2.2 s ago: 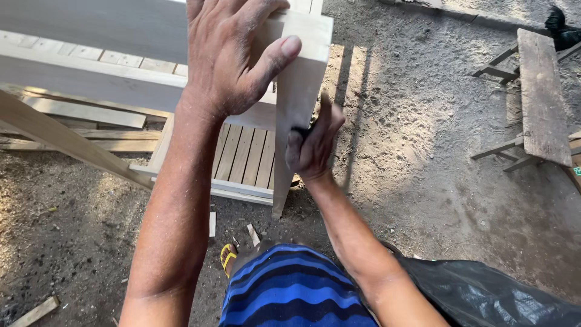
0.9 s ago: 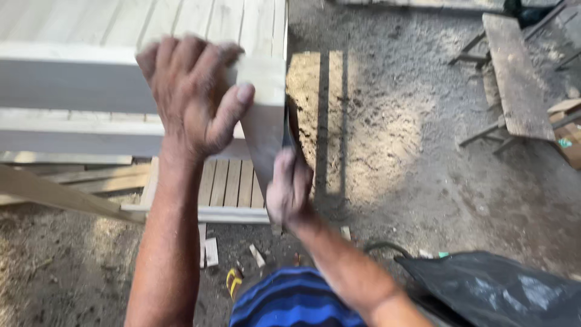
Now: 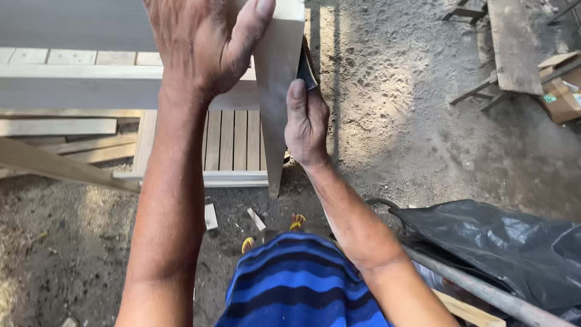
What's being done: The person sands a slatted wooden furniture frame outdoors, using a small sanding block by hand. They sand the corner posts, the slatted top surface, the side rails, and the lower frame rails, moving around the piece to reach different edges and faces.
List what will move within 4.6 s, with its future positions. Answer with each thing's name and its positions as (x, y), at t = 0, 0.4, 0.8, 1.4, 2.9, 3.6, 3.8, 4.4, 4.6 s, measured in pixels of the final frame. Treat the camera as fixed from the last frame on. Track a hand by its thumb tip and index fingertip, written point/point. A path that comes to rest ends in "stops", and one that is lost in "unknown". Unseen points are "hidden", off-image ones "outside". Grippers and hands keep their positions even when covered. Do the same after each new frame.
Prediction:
dark gray sandpaper pad: (306, 69) (296, 139) (294, 139) hidden (261, 14) outside (223, 19) (206, 14) outside
right hand: (295, 93)/(288, 115) (289, 145)/(281, 159) (290, 149)/(279, 139) (285, 121)/(268, 116) (270, 19)/(252, 10) outside (235, 26)/(204, 21) (223, 17)/(204, 13) outside

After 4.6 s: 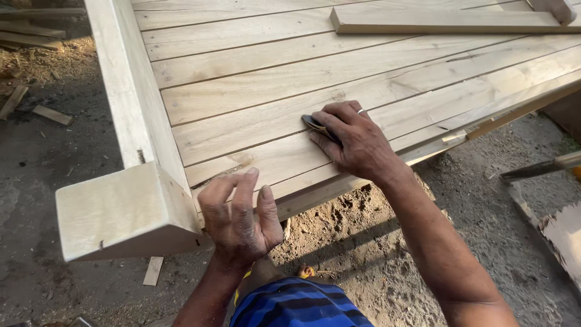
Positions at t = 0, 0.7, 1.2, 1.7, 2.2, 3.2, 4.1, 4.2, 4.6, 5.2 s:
dark gray sandpaper pad: (318, 125) (279, 147) (269, 147) (270, 139) (283, 131) (221, 78) (286, 65) (229, 79) (216, 79) outside
left hand: (265, 190)/(253, 175) (228, 220)/(208, 228) (196, 201)/(191, 197) (195, 189)/(188, 169) (232, 155)/(221, 135) (271, 134)/(236, 109) (264, 133)/(233, 109) (264, 132)/(233, 108) (260, 134)/(226, 111) (265, 124)/(227, 100)
right hand: (313, 138)/(314, 120) (291, 148)/(278, 140) (282, 143)/(269, 139) (274, 134)/(267, 133) (293, 131)/(283, 125) (232, 77)/(222, 75) (285, 67)/(274, 62) (232, 77)/(222, 74) (223, 75)/(219, 75) outside

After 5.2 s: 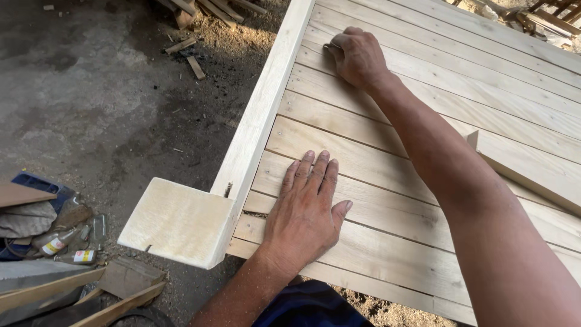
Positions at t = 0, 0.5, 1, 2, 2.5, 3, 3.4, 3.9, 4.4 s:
dark gray sandpaper pad: (330, 49) (330, 47) (311, 48) (310, 49) (321, 62) (333, 62) (343, 55) (320, 57) (308, 60)
left hand: (348, 206)/(330, 163) (344, 206)/(325, 164) (336, 208)/(320, 168) (287, 69)/(290, 53) (314, 68)/(299, 62) (314, 67)/(297, 57) (314, 69)/(297, 51) (312, 66)/(302, 47) (311, 68)/(303, 50)
right hand: (332, 48)/(335, 48) (329, 51)/(329, 49) (316, 50)/(317, 49) (313, 54)/(309, 45) (324, 58)/(317, 51) (336, 60)/(339, 66) (338, 56)/(334, 55) (320, 57)/(315, 52) (322, 59)/(318, 56)

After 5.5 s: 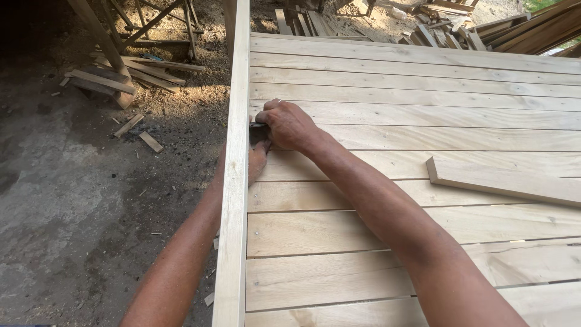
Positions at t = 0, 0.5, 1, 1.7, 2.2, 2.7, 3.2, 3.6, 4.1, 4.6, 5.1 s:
dark gray sandpaper pad: (259, 130) (274, 129) (301, 125) (332, 127) (362, 127) (321, 162) (348, 224) (405, 234) (422, 249) (415, 160) (403, 168)
long wooden beam with crosspiece: (508, 182) (508, 182) (508, 182) (508, 182) (508, 182) (508, 182) (508, 182) (508, 182) (508, 182) outside outside
left hand: (269, 142)/(251, 119) (267, 143)/(249, 120) (267, 141)/(251, 122) (266, 142)/(251, 119) (277, 147)/(268, 124) (256, 183)/(255, 157) (269, 308)/(246, 264) (390, 244)/(369, 210) (403, 192)/(387, 147) (391, 173)/(377, 139) (377, 171)/(372, 134)
right hand: (278, 125)/(271, 124) (287, 125)/(278, 123) (300, 127)/(292, 123) (329, 126)/(321, 121) (359, 125)/(351, 119) (330, 163)/(319, 154) (361, 220)/(352, 209) (426, 232)/(411, 218) (432, 266)/(413, 241) (414, 180)/(404, 154) (408, 179)/(392, 158)

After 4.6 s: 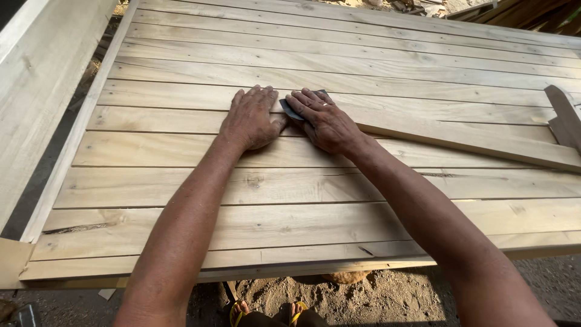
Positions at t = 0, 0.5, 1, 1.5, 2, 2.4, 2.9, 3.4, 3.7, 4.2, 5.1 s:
dark gray sandpaper pad: (300, 105) (288, 113) (290, 95) (397, 116) (303, 106) (222, 105) (265, 106) (334, 83) (324, 64) (276, 95) (232, 82)
long wooden beam with crosspiece: (440, 134) (414, 127) (415, 127) (456, 134) (382, 109) (339, 102) (345, 102) (392, 85) (394, 69) (289, 65) (289, 65)
left hand: (282, 121)/(271, 88) (267, 118)/(267, 83) (268, 117)/(266, 84) (346, 125)/(329, 88) (225, 98)/(229, 74) (196, 62)/(222, 73) (222, 81)/(228, 74) (260, 91)/(236, 63) (248, 72)/(225, 46) (213, 104)/(193, 82) (200, 110)/(164, 89)
right hand: (300, 126)/(289, 99) (289, 122)/(280, 105) (294, 112)/(286, 96) (399, 123)/(395, 106) (303, 121)/(290, 100) (220, 125)/(202, 107) (277, 117)/(263, 95) (336, 92)/(330, 74) (322, 75)/(319, 58) (278, 101)/(276, 93) (237, 87)/(243, 85)

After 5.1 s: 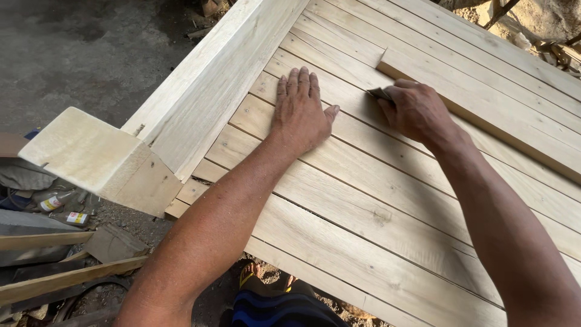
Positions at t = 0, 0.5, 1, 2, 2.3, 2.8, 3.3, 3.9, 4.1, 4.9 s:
dark gray sandpaper pad: (380, 94) (365, 98) (434, 130) (323, 80) (206, 44) (217, 67) (217, 106) (203, 132) (174, 152) (217, 92)
left hand: (341, 112)/(316, 75) (372, 141)/(356, 103) (371, 141)/(356, 102) (286, 85)/(283, 70) (143, 106)/(134, 97) (146, 114)/(158, 92) (142, 120)/(154, 93) (116, 127)/(139, 111) (118, 123)/(143, 109) (118, 125)/(148, 110)
right hand: (383, 102)/(388, 102) (365, 94)/(374, 97) (429, 128)/(429, 125) (325, 91)/(322, 93) (199, 64)/(218, 33) (192, 116)/(228, 65) (223, 97)/(244, 67) (215, 119)/(223, 102) (209, 88)/(214, 97) (251, 78)/(261, 77)

